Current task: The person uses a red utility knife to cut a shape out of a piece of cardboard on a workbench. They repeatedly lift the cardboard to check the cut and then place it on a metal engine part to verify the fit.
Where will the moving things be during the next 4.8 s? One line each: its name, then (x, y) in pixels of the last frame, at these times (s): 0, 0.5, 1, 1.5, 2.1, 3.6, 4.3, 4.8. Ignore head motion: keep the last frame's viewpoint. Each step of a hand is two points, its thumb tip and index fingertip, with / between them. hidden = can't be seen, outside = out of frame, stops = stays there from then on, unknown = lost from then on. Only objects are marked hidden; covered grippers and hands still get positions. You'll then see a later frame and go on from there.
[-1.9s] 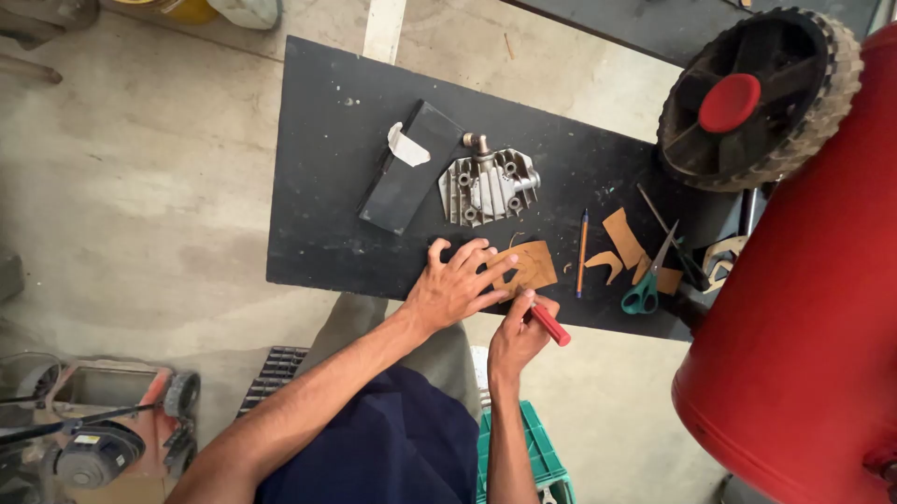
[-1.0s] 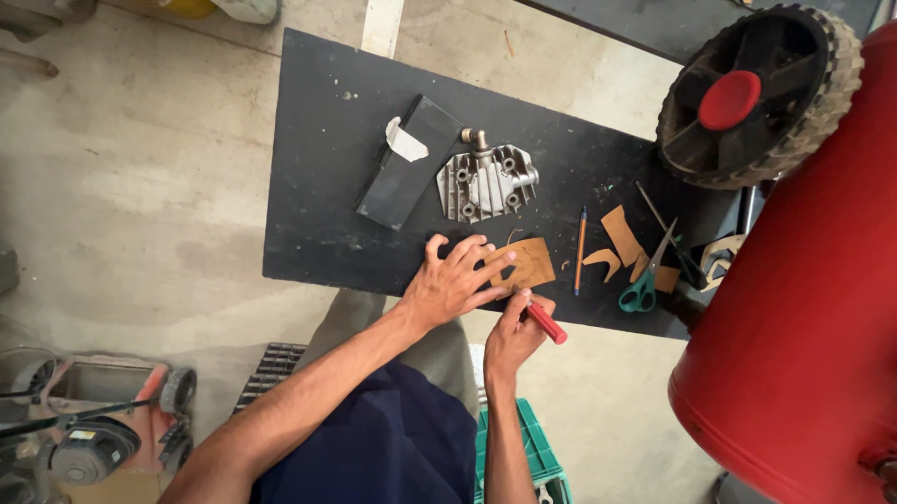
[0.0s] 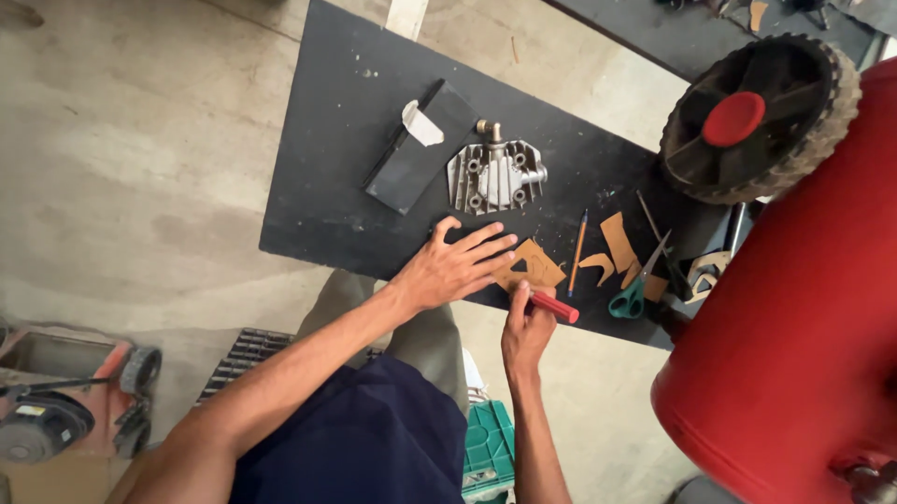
red utility knife: (552, 305) (550, 310) (548, 308) (551, 314) (533, 320) (548, 336) (548, 329) (541, 308)
right hand: (523, 283)/(524, 294) (527, 286)/(524, 296) (525, 282)/(520, 291) (530, 282)/(504, 293) (524, 282)/(497, 294) (539, 300)/(513, 309) (532, 296)/(533, 298) (522, 276)/(520, 284)

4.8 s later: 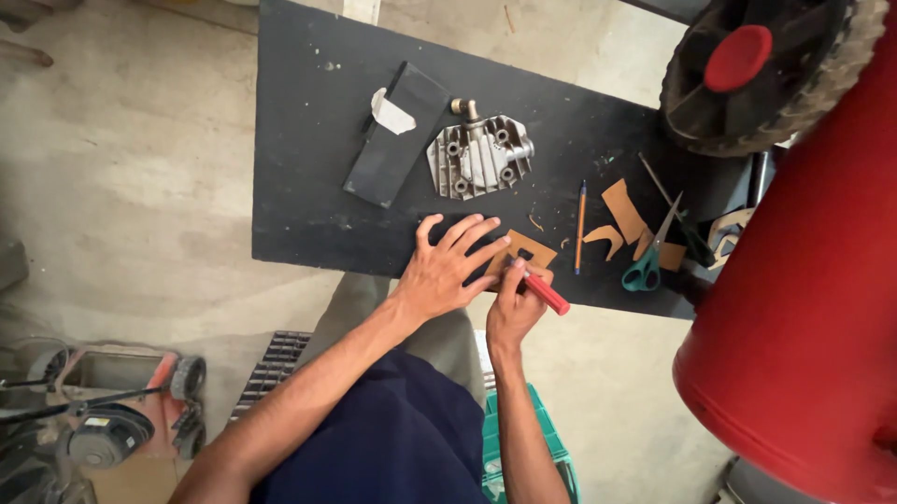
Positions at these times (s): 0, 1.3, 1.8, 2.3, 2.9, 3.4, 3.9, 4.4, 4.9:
right hand: (520, 261)/(521, 269) (515, 263)/(515, 273) (510, 265)/(512, 274) (512, 268)/(513, 275) (516, 266)/(516, 275) (512, 268)/(513, 276) (509, 270)/(511, 279) (511, 275)/(511, 284) (510, 277)/(511, 285)

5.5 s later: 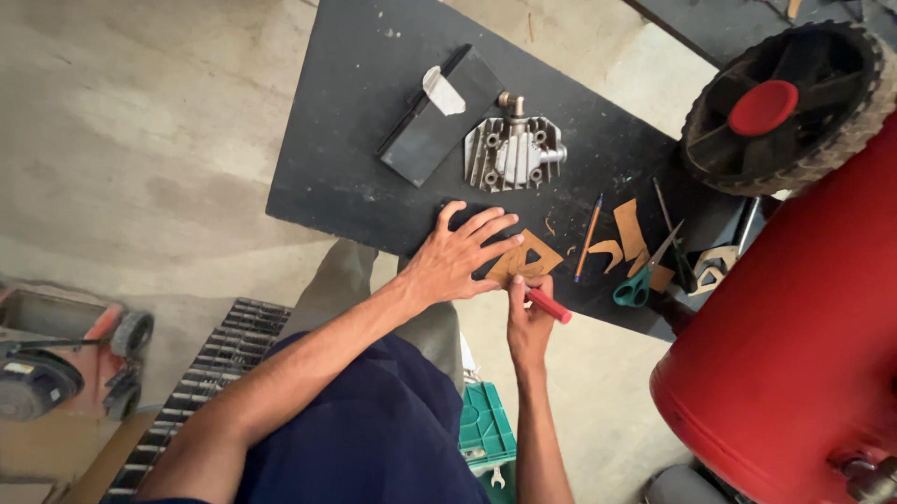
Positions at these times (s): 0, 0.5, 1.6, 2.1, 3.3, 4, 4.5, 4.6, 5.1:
red utility knife: (545, 302) (581, 293) (562, 276) (560, 276) (551, 277) (553, 282) stops
brown cardboard piece with cut-out hole: (524, 260) (539, 250) stops
left hand: (494, 285)/(518, 239) (502, 236)/(517, 218) (513, 258)/(522, 224) stops
right hand: (521, 277)/(521, 287) (562, 259)/(563, 259) (541, 242)/(533, 253) (540, 243)/(533, 252) (533, 246)/(529, 256) (527, 251)/(526, 259) (529, 254)/(527, 264) stops

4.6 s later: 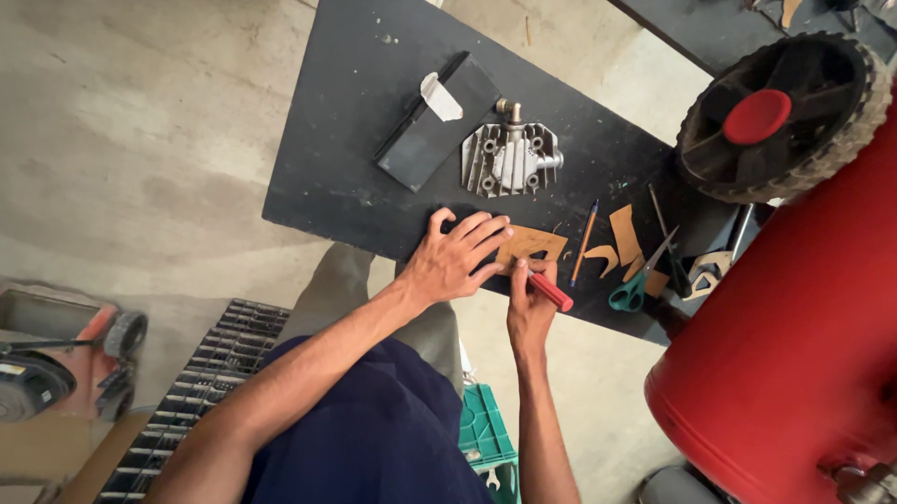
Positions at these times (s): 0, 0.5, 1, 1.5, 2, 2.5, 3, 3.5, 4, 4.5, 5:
red utility knife: (548, 288) (549, 289) (549, 289) (582, 283) (562, 283) (581, 291) (616, 321) (648, 331) (615, 316) (605, 312) (608, 309)
brown cardboard piece with cut-out hole: (530, 252) (530, 251) (530, 252) (528, 253) (533, 244) (539, 243) (576, 271) (594, 287) (577, 273) (567, 271) (565, 269)
left hand: (504, 263)/(512, 232) (503, 263)/(511, 231) (504, 263)/(511, 231) (508, 279)/(512, 230) (497, 244)/(512, 234) (533, 238)/(529, 216) (558, 267)/(550, 261) (575, 280)/(568, 280) (562, 276)/(556, 278) (566, 278)/(553, 278) (570, 273)/(558, 276)
right hand: (524, 260)/(522, 270) (523, 262)/(523, 272) (523, 264)/(524, 275) (549, 261)/(547, 273) (530, 257)/(538, 256) (560, 265)/(560, 257) (571, 273)/(591, 279) (595, 288)/(607, 270) (575, 275)/(590, 281) (568, 276)/(582, 280) (578, 281)/(582, 285)

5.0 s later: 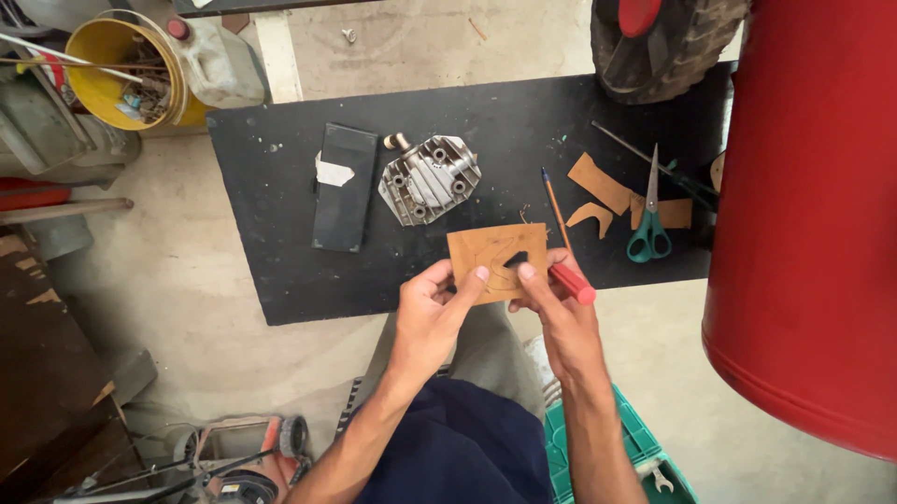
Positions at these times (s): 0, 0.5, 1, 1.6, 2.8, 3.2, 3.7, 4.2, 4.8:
red utility knife: (570, 281) (597, 276) (580, 289) (562, 272) (548, 273) (552, 268) (556, 274) (563, 257) (561, 268)
brown cardboard piece with cut-out hole: (498, 263) (489, 259) (493, 249) (495, 244) (494, 247) (494, 246) (491, 247) (491, 255) (500, 248)
left hand: (493, 268)/(490, 274) (491, 270)/(482, 271) (485, 284)/(475, 265) (501, 270)/(503, 233) (500, 271)/(505, 236) (502, 272)/(504, 236) (500, 270)/(501, 234) (499, 290)/(497, 239) (519, 279)/(500, 232)
right hand: (521, 268)/(535, 268) (580, 247)/(575, 238) (548, 269)/(561, 257) (532, 261)/(536, 257) (518, 263)/(515, 255) (522, 259)/(524, 256) (527, 259)/(533, 259) (530, 255)/(532, 263) (535, 249)/(536, 243)

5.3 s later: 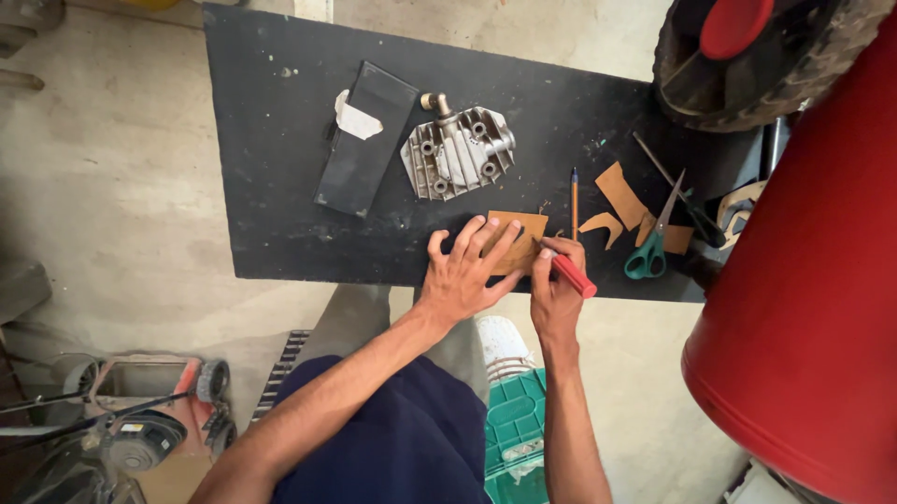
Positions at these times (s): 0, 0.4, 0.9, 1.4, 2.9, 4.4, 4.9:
right hand: (546, 249)/(545, 244) (545, 247)/(545, 243) (541, 248)/(543, 248) (544, 249)/(546, 257) (541, 253)/(541, 262) (541, 259)/(545, 264) (541, 263)/(543, 269)

